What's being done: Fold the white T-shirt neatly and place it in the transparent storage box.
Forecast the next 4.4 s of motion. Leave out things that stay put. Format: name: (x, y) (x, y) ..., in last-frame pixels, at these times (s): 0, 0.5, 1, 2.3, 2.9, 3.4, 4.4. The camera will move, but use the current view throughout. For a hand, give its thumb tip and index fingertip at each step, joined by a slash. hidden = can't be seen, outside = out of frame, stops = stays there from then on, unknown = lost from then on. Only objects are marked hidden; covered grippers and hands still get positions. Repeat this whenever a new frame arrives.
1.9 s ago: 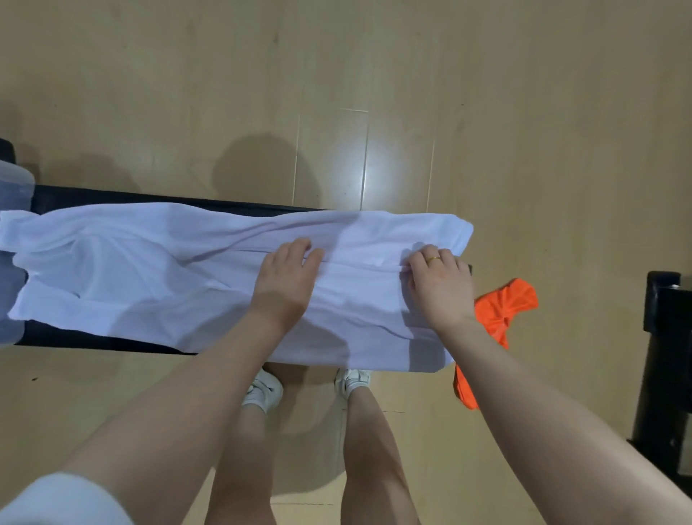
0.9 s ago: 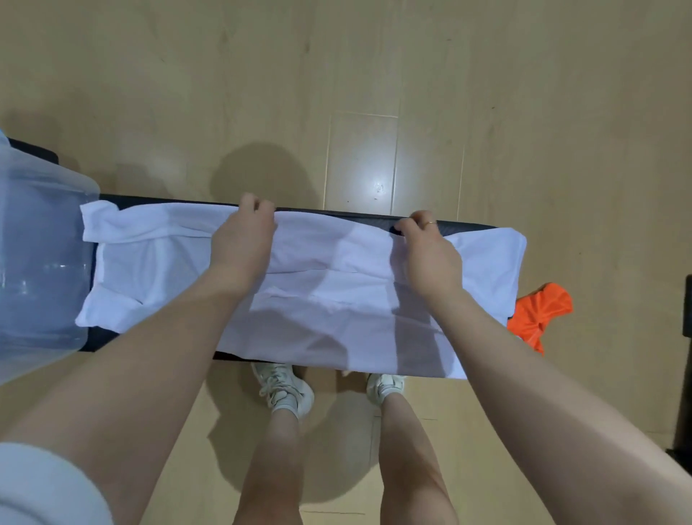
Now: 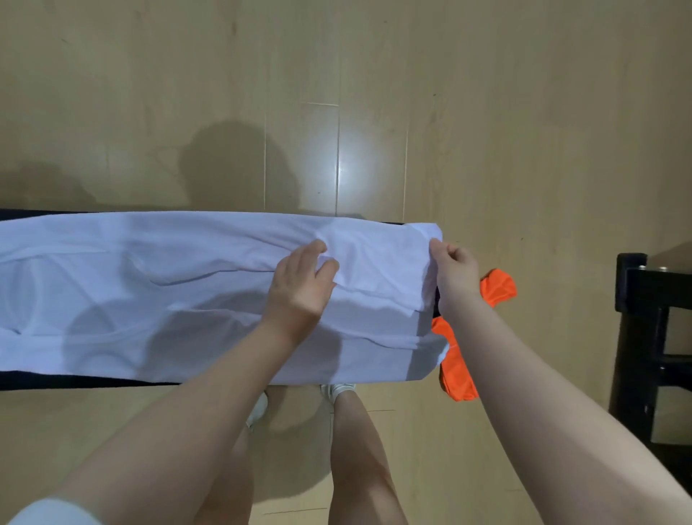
white T-shirt: (216, 298) (232, 293) (200, 295) (141, 336) outside (153, 342) (228, 325)
left hand: (319, 279)/(323, 275) (325, 255)/(311, 250) (306, 254)/(265, 202) outside outside (24, 387)/(25, 382) (218, 366)/(210, 357)
right hand: (433, 245)/(439, 259) (383, 244)/(399, 206) (413, 248)/(430, 214) (10, 246)/(8, 246) outside (109, 241)/(117, 223) (192, 253)/(191, 212)

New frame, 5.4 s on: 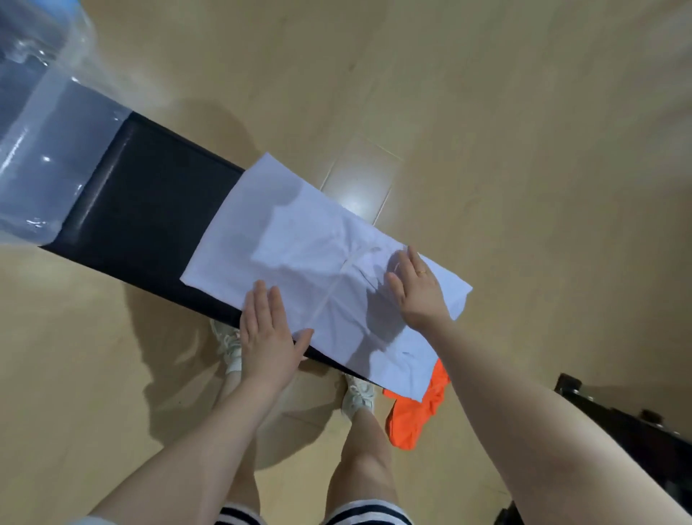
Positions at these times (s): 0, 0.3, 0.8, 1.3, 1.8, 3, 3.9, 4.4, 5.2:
white T-shirt: (324, 276) (326, 279) (332, 282) (334, 287) (283, 256) (218, 264) (231, 256) (240, 258) (209, 276)
left hand: (307, 328)/(269, 288) (349, 347)/(326, 352) (399, 374)/(397, 376) (355, 365)/(345, 372) (199, 255)/(225, 271) (130, 284)/(114, 277) (183, 274)/(153, 246) (143, 279)/(134, 274) (106, 256)/(104, 256)
right hand: (388, 274)/(395, 255) (446, 292)/(458, 275) (460, 287)/(468, 295) (441, 248)/(432, 247) (326, 202)/(311, 195) (228, 169)/(228, 162) (260, 239)/(268, 217) (257, 341)/(252, 354) (271, 335)/(288, 343)

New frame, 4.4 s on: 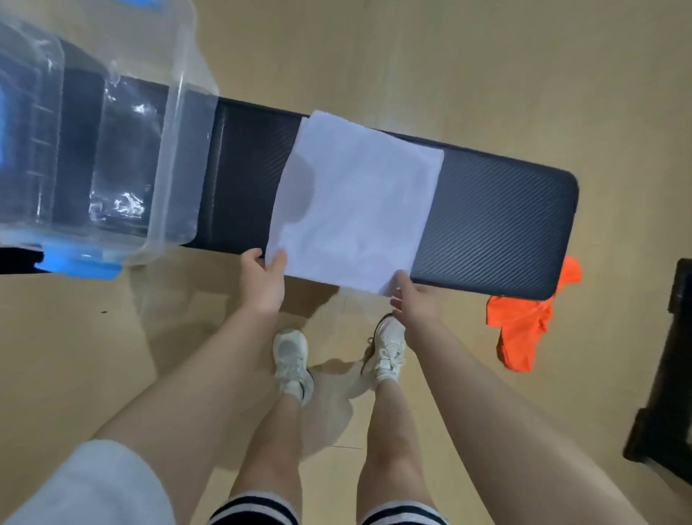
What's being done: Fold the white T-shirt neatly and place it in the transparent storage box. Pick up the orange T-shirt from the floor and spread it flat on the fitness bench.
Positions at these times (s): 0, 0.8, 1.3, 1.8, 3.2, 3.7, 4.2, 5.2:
white T-shirt: (355, 206) (353, 217) (360, 199) (362, 192) (115, 56) (112, 137) (153, 147) (153, 147)
left hand: (279, 249)/(264, 251) (263, 223)/(258, 226) (300, 172)/(304, 179) (336, 200)/(341, 182) (53, 154)/(51, 149) (87, 200)/(109, 208) (42, 152)/(72, 153) outside
right hand: (394, 279)/(392, 292) (427, 257)/(442, 263) (427, 205)/(426, 210) (364, 220)/(367, 192) outside (121, 56)/(121, 66) (92, 11)/(107, 35) outside

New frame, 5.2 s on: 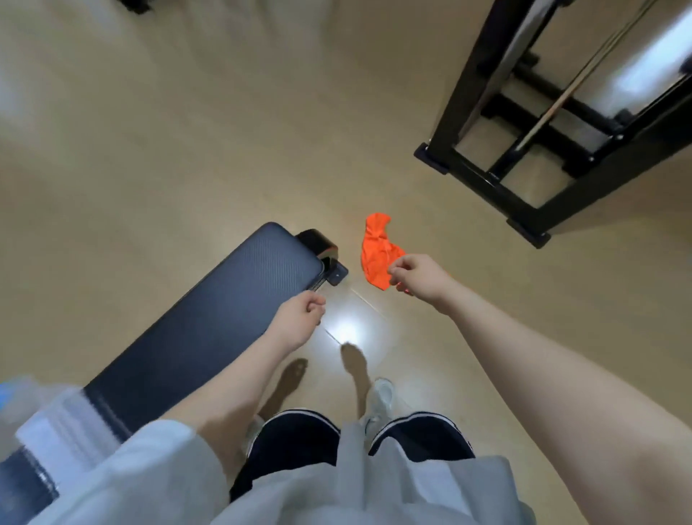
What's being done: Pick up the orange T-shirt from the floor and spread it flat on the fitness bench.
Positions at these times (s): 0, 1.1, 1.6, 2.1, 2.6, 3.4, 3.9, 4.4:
orange T-shirt: (378, 253) (393, 235) (393, 232) (465, 122) (463, 87) (456, 152) (432, 200) (386, 220)
left hand: (319, 305)/(325, 303) (395, 241)/(400, 240) (390, 245)/(396, 243) (458, 129)/(446, 123) (441, 63)/(451, 57) (456, 87)/(462, 82) (414, 204)/(417, 201) (355, 278)/(365, 271)
right hand: (392, 271)/(391, 278) (420, 258)/(416, 262) (411, 250)/(414, 253) (449, 106)/(450, 115) (481, 68)/(478, 70) (453, 83)/(428, 60) (405, 118)/(421, 114) (362, 108)/(357, 116)

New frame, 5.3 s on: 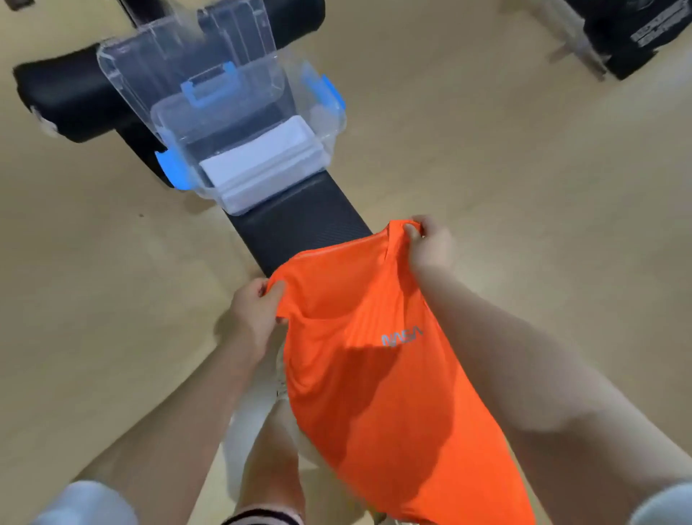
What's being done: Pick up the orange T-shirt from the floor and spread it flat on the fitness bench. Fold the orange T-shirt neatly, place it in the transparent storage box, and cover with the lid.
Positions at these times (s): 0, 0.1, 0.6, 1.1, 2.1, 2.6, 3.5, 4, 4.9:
orange T-shirt: (395, 379) (357, 343) (355, 302) (343, 290) (375, 317) (374, 312) (355, 302) (352, 311) (354, 302)
left hand: (283, 282)/(285, 296) (271, 256)/(274, 263) (323, 269)/(339, 260) (383, 304)/(399, 288) (348, 253)/(353, 226) (264, 237)/(275, 233) (283, 332)/(291, 319) (262, 316)/(270, 317) (350, 405)/(375, 380)
right hand: (411, 222)/(409, 219) (383, 207)/(383, 206) (361, 195)/(362, 186) (435, 400)/(448, 402) (436, 304)/(440, 290) (318, 286)/(323, 272) (328, 408)/(326, 402) (350, 432)/(354, 427) (420, 490)/(419, 502)

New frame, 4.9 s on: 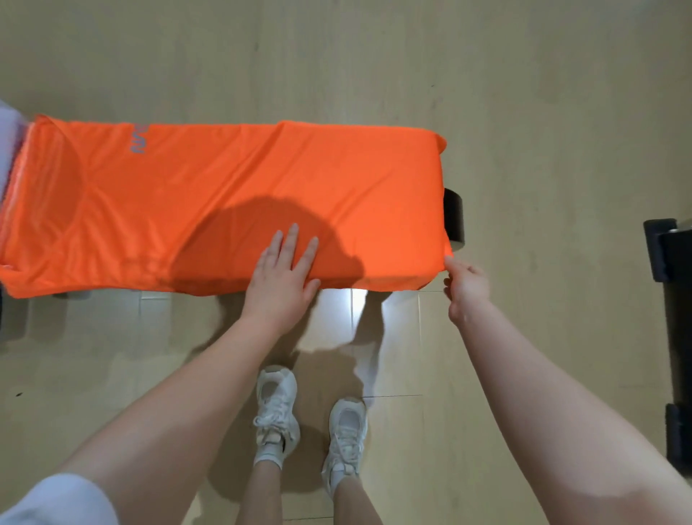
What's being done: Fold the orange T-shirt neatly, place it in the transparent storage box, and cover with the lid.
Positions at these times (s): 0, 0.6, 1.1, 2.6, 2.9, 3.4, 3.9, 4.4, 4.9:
orange T-shirt: (227, 206) (241, 212) (241, 212) (223, 186) (227, 190) (261, 190) (283, 184) (280, 186) (263, 189)
left hand: (317, 274)/(312, 232) (250, 243)/(214, 204) (185, 316)/(157, 315) (163, 207)/(160, 215) (189, 204)/(186, 212) (366, 268)/(371, 250) (355, 277)/(353, 279) (353, 272)/(340, 233) (299, 232)/(282, 202)
right hand: (444, 259)/(450, 265) (300, 261)/(303, 224) (339, 317)/(331, 314) (390, 205)/(394, 217) (395, 217)/(390, 231) (424, 263)/(442, 256) (481, 252)/(485, 259) (453, 228)/(463, 231) (441, 203)/(441, 186)

